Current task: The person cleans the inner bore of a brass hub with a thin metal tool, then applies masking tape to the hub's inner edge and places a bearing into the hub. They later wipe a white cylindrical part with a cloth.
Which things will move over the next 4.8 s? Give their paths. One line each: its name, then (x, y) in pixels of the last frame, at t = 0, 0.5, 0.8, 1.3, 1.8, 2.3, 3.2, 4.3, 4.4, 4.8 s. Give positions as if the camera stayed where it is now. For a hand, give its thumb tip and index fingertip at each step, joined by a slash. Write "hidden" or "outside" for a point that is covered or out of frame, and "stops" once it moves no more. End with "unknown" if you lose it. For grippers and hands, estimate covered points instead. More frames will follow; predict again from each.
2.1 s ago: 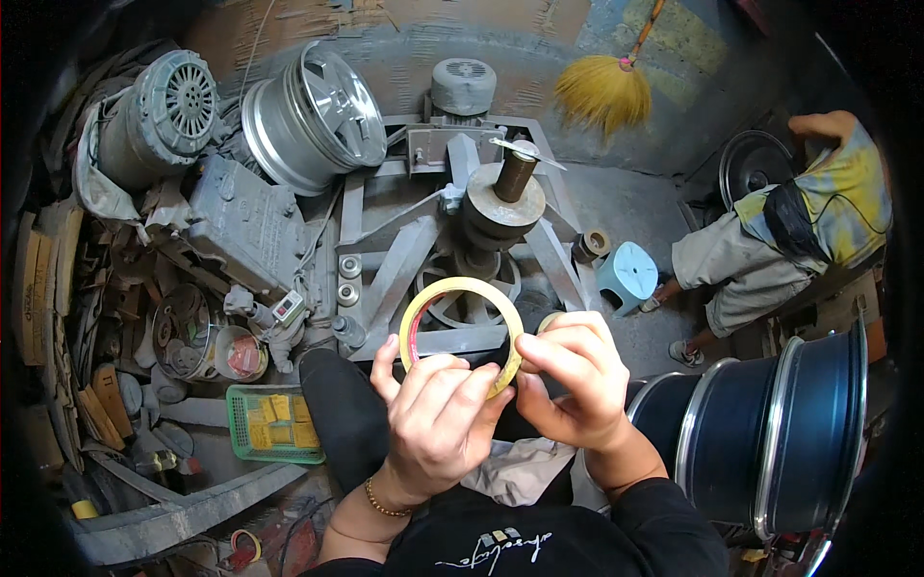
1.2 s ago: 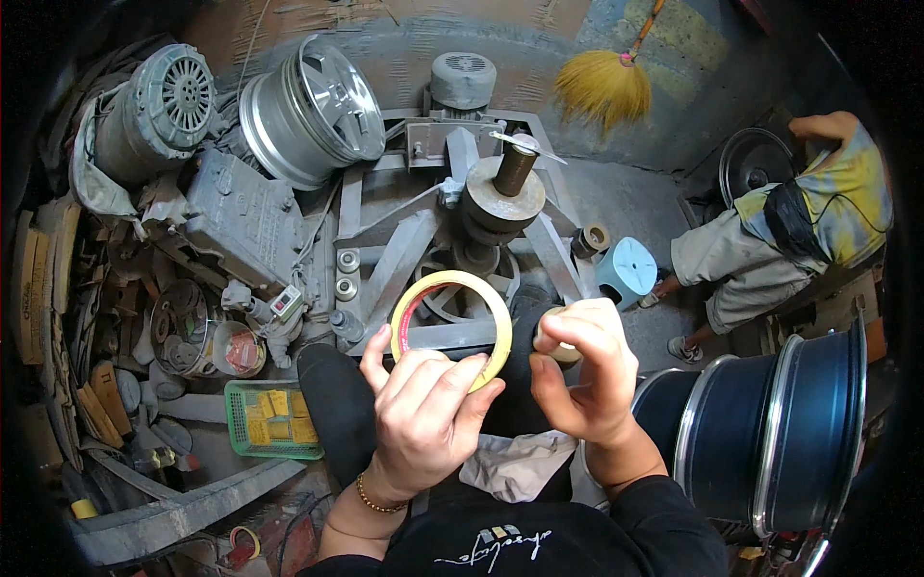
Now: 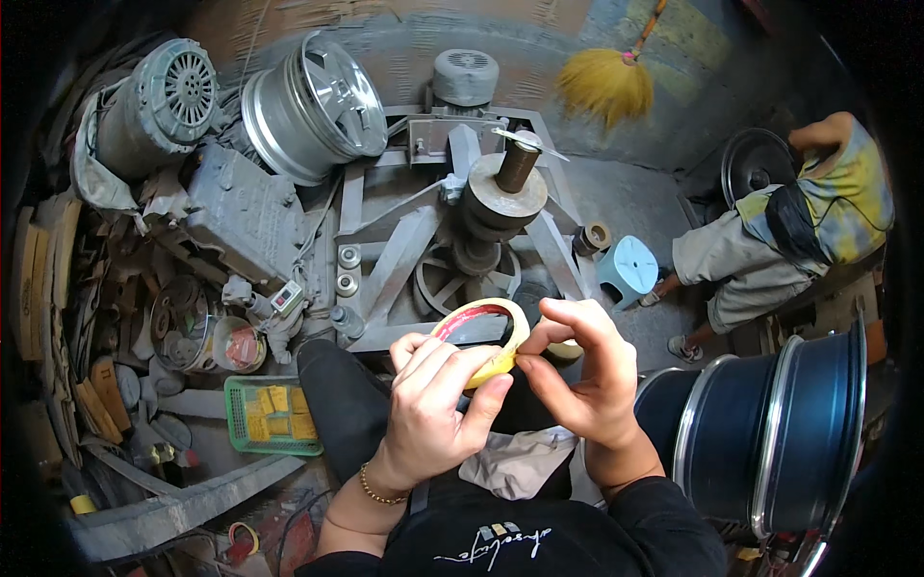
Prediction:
yellow masking tape roll: (479, 342) (472, 327) (483, 337) (475, 296) (508, 297) (522, 271) (492, 214) (557, 467) stops
short strip of masking tape: hidden hidden hidden (574, 345) (552, 350) (583, 342) (619, 356) (580, 358) (571, 364) (564, 369)
left hand: (508, 375)/(497, 355) (495, 354)/(490, 351) (488, 340)/(481, 346) (487, 317)/(491, 295) (545, 351)/(538, 344) (529, 300)/(539, 271) (493, 245)/(495, 229) (538, 427)/(534, 402) (551, 384)/(544, 353) (549, 371)/(543, 364)
right hand: (523, 364)/(542, 299) (529, 355)/(546, 294) (530, 369)/(549, 333) (590, 352)/(608, 297) (583, 355)/(620, 304) (591, 351)/(631, 305) (630, 366)/(667, 331) (598, 358)/(620, 312) (590, 364)/(614, 314) (576, 373)/(604, 318)

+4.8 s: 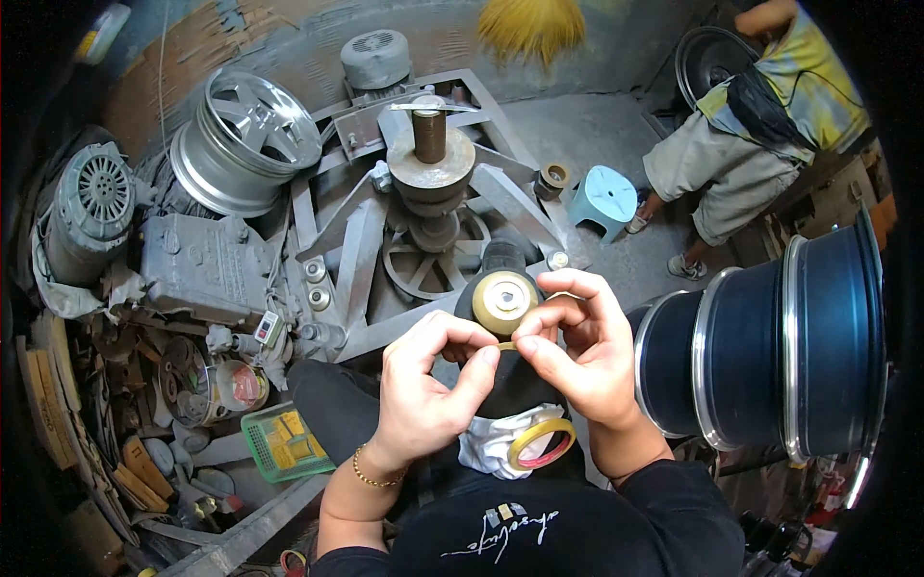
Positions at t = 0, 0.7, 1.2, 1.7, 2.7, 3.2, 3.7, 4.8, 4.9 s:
round brass hub: (505, 301) (505, 301) (505, 301) (505, 301) (505, 301) (505, 301) (505, 301) (505, 326) (506, 326)
short strip of masking tape: (507, 346) (493, 343) (496, 345) (500, 349) (511, 322) (504, 326) (480, 302) (502, 330) (504, 329)
left hand: (491, 352)/(484, 345) (485, 354)/(481, 344) (485, 352)/(479, 346) (491, 355)/(482, 348) (491, 330)/(442, 262) (494, 330)/(445, 280) (473, 302)/(435, 258) (488, 329)/(477, 287) (489, 327)/(480, 286)
right hand: (522, 348)/(540, 278) (504, 351)/(522, 288) (504, 355)/(517, 290) (505, 359)/(517, 290) (547, 325)/(559, 253) (535, 338)/(543, 262) (511, 336)/(541, 237) (494, 367)/(512, 309) (496, 368)/(514, 313)

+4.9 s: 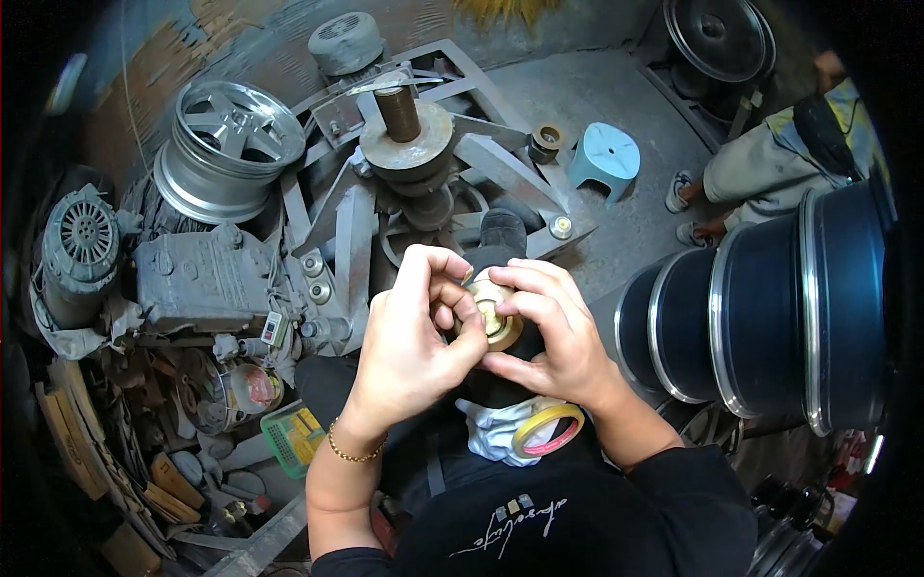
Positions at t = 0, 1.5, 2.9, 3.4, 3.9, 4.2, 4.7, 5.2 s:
left hand: (474, 317)/(459, 274) (466, 321)/(466, 272) (470, 307)/(456, 252) (484, 314)/(470, 257) (472, 313)/(459, 266) (482, 309)/(468, 268) stops
right hand: (489, 358)/(499, 300) (483, 363)/(494, 302) (483, 362)/(495, 320) (487, 359)/(505, 297) (490, 359)/(489, 310) (494, 363)/(496, 315) stops

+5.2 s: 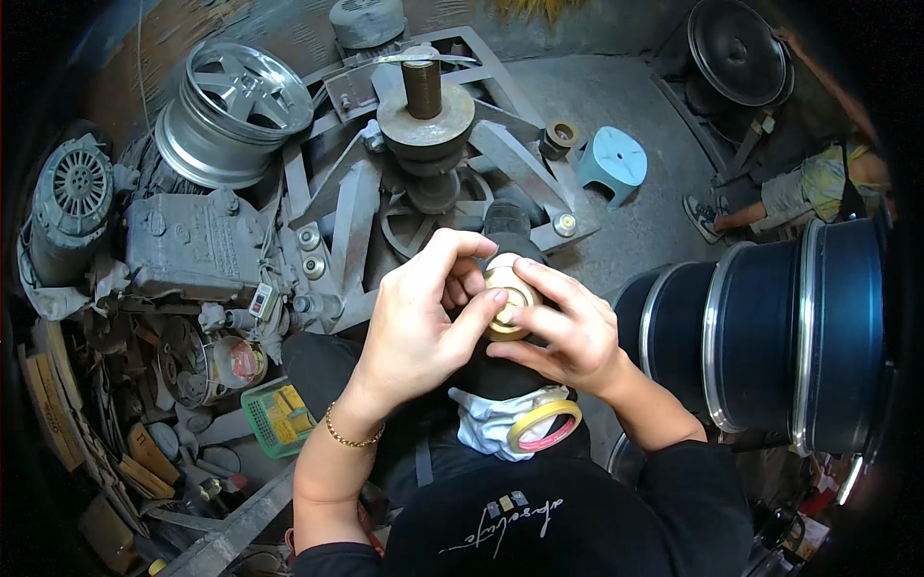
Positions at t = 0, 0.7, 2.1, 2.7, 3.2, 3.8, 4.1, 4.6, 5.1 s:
left hand: (500, 294)/(487, 253) (500, 297)/(473, 246) (450, 376)/(423, 373) (462, 357)/(448, 350) (445, 337)/(444, 359) (475, 360)/(455, 351) (476, 364)/(459, 361) (472, 365)/(460, 369) (456, 344)/(457, 332)
right hand: (499, 350)/(516, 294) (491, 343)/(528, 275) (598, 333)/(600, 318) (577, 321)/(579, 304) (510, 354)/(517, 315) (509, 344)/(511, 305) (507, 343)/(506, 302) (501, 337)/(496, 294) (504, 336)/(499, 282)

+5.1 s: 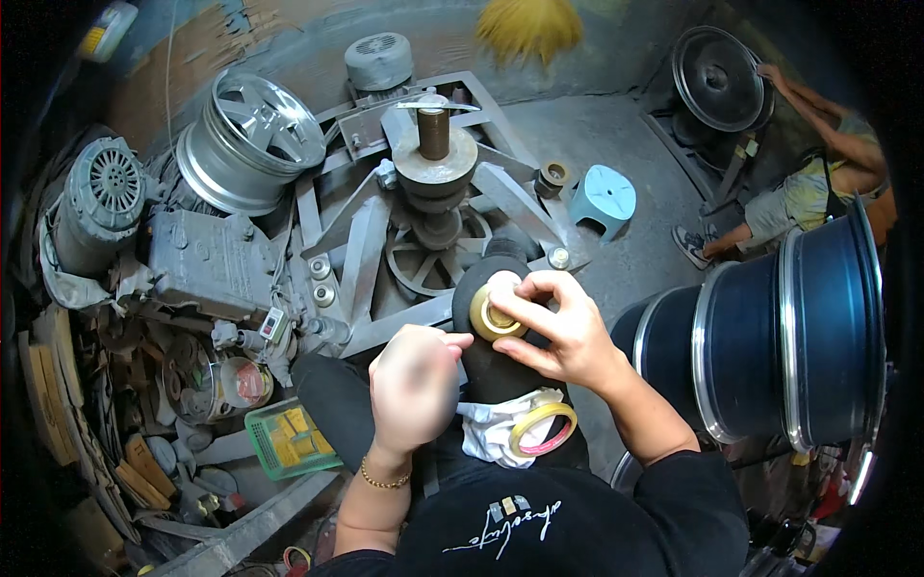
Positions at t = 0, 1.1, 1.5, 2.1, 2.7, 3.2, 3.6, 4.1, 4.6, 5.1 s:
yellow masking tape roll: (543, 430) (547, 433) (557, 428) (447, 434) (427, 392) (438, 386) (440, 389) (438, 379) (453, 380) (363, 333)
short strip of masking tape: hidden hidden hidden hidden hidden hidden hidden hidden (483, 403) (527, 400)
left hand: (463, 349)/(463, 338) (413, 346)/(414, 370) (417, 362)/(423, 341) (427, 466)/(418, 435) (456, 448)/(440, 436) (467, 441)/(449, 431) (467, 448)/(452, 435) (465, 429)/(443, 413) (472, 409)/(461, 399) (363, 343)/(362, 352)
right hand: (503, 346)/(498, 297) (569, 431)/(593, 409) (575, 410)/(596, 405) (514, 438)/(524, 428) (472, 427)/(475, 402) (492, 414)/(496, 394) (494, 406)/(497, 392) (511, 400)/(512, 365) (494, 404)/(497, 391) (530, 410)/(534, 400)

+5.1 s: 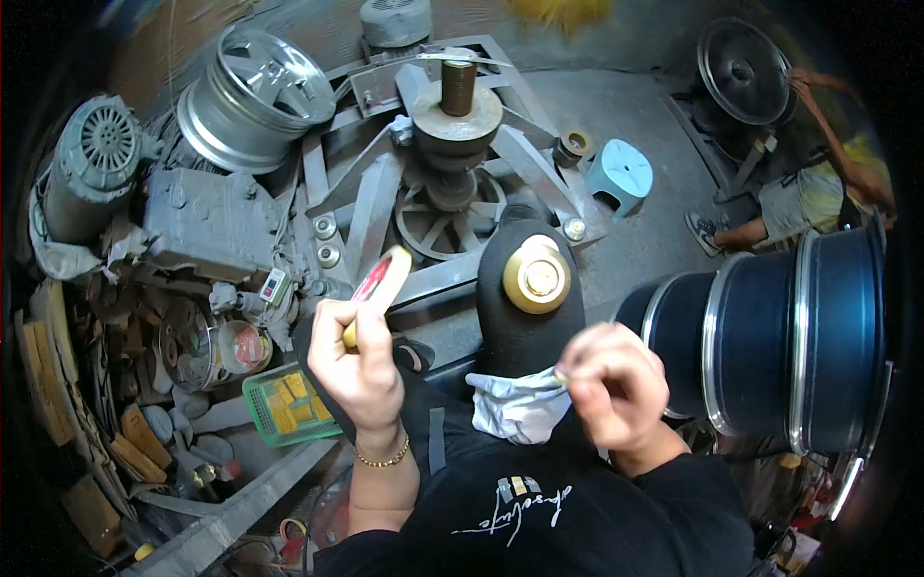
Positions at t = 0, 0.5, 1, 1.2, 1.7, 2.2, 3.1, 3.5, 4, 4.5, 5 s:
yellow masking tape roll: (377, 296) (463, 278) (469, 281) (474, 283) (470, 284) (424, 295) (435, 271) (453, 257) (462, 259) stops
short strip of masking tape: (560, 376) (545, 350) (524, 342) (532, 346) (522, 354) (503, 363) (563, 275) (545, 284) (542, 285) (545, 279) hidden
left hand: (379, 306)/(376, 316) (525, 357)/(512, 321) (521, 349)/(508, 341) (522, 352)/(509, 344) (517, 357)/(498, 352) (508, 363)/(485, 352) (493, 311)/(489, 287) (533, 317)/(505, 257) (535, 316)/(532, 278) (532, 311)/(534, 280) (531, 308)/(538, 279)
right hand: (563, 388)/(567, 376) (574, 341)/(546, 346) (573, 334)/(578, 283) (546, 353)/(564, 286) (534, 356)/(557, 283) (587, 300)/(593, 275) (577, 276)/(572, 279) (552, 276)/(552, 281) (551, 280)/(556, 281) (554, 272)/(559, 276) (584, 258)/(590, 248)

